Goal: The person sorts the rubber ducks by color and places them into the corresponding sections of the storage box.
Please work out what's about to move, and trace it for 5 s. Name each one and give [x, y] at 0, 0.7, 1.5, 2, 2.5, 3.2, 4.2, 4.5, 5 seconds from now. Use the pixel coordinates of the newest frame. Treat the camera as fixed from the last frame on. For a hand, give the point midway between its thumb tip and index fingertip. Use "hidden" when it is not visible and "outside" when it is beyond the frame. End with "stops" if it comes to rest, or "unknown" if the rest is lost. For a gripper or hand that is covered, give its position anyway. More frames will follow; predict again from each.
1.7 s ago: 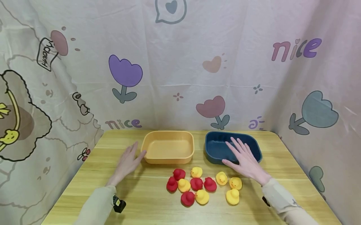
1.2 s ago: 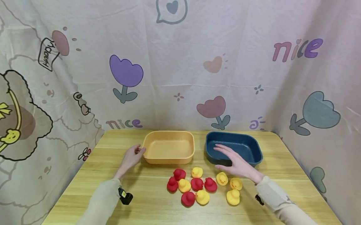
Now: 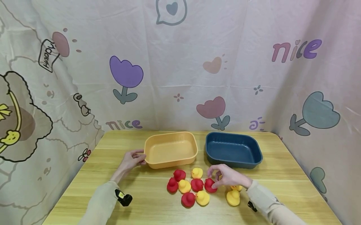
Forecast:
red rubber duck: [210, 186] [210, 185] [204, 167] [192, 154] [178, 145] [163, 142] [159, 149] stops
right hand: [207, 184] [206, 184] [200, 167] [188, 153] [173, 144] [158, 141] [154, 148] stops

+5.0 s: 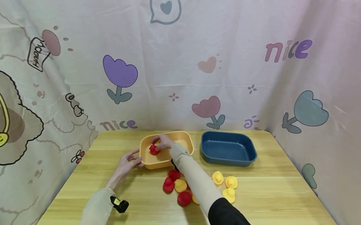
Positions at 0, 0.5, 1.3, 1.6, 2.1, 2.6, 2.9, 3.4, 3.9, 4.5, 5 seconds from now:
red rubber duck: [193, 185] [193, 185] [193, 185] [193, 185] [193, 185] [193, 185] [193, 185] [193, 185] [193, 184] [189, 176] [183, 164]
right hand: [149, 147] [156, 149] [180, 158] [191, 167] [192, 175] [192, 182] [192, 184] [191, 186] [191, 186] [187, 179] [179, 166]

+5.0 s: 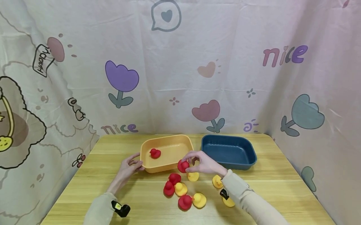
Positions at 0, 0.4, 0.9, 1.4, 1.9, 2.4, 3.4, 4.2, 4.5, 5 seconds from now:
red rubber duck: [183, 166] [177, 160] [168, 154] [161, 155] [157, 158] [156, 160] stops
right hand: [180, 169] [173, 161] [164, 155] [156, 155] [153, 158] [152, 161] [150, 162] [154, 160] [159, 163] [176, 181]

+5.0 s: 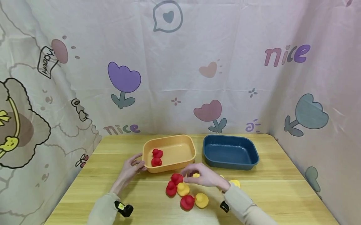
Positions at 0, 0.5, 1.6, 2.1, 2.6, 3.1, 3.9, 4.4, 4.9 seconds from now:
red rubber duck: [187, 202] [187, 202] [186, 203] [186, 202] [187, 197] [186, 186] [183, 164] [180, 154] [176, 145]
right hand: [178, 180] [186, 194] [184, 203] [184, 203] [184, 197] [184, 186] [181, 163] [178, 153] [173, 144]

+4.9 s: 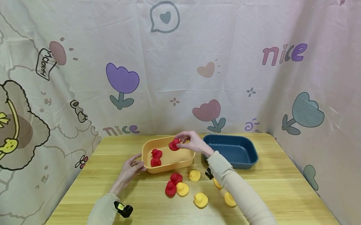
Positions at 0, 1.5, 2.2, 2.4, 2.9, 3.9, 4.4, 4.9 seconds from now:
red rubber duck: [174, 145] [170, 149] stops
right hand: [172, 144] [166, 148] [167, 150] [167, 150] [167, 149] [171, 160] [172, 174] [170, 176]

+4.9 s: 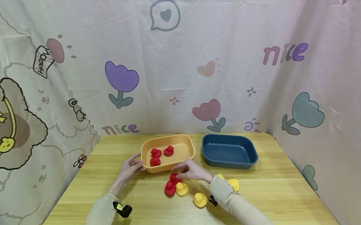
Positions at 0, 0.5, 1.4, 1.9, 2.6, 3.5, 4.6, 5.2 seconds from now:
red rubber duck: [175, 179] [175, 179] [175, 178] [175, 178] [174, 175] [173, 161] [170, 156] [170, 158]
right hand: [170, 176] [169, 178] [169, 179] [169, 179] [168, 175] [168, 160] [164, 156] [164, 157]

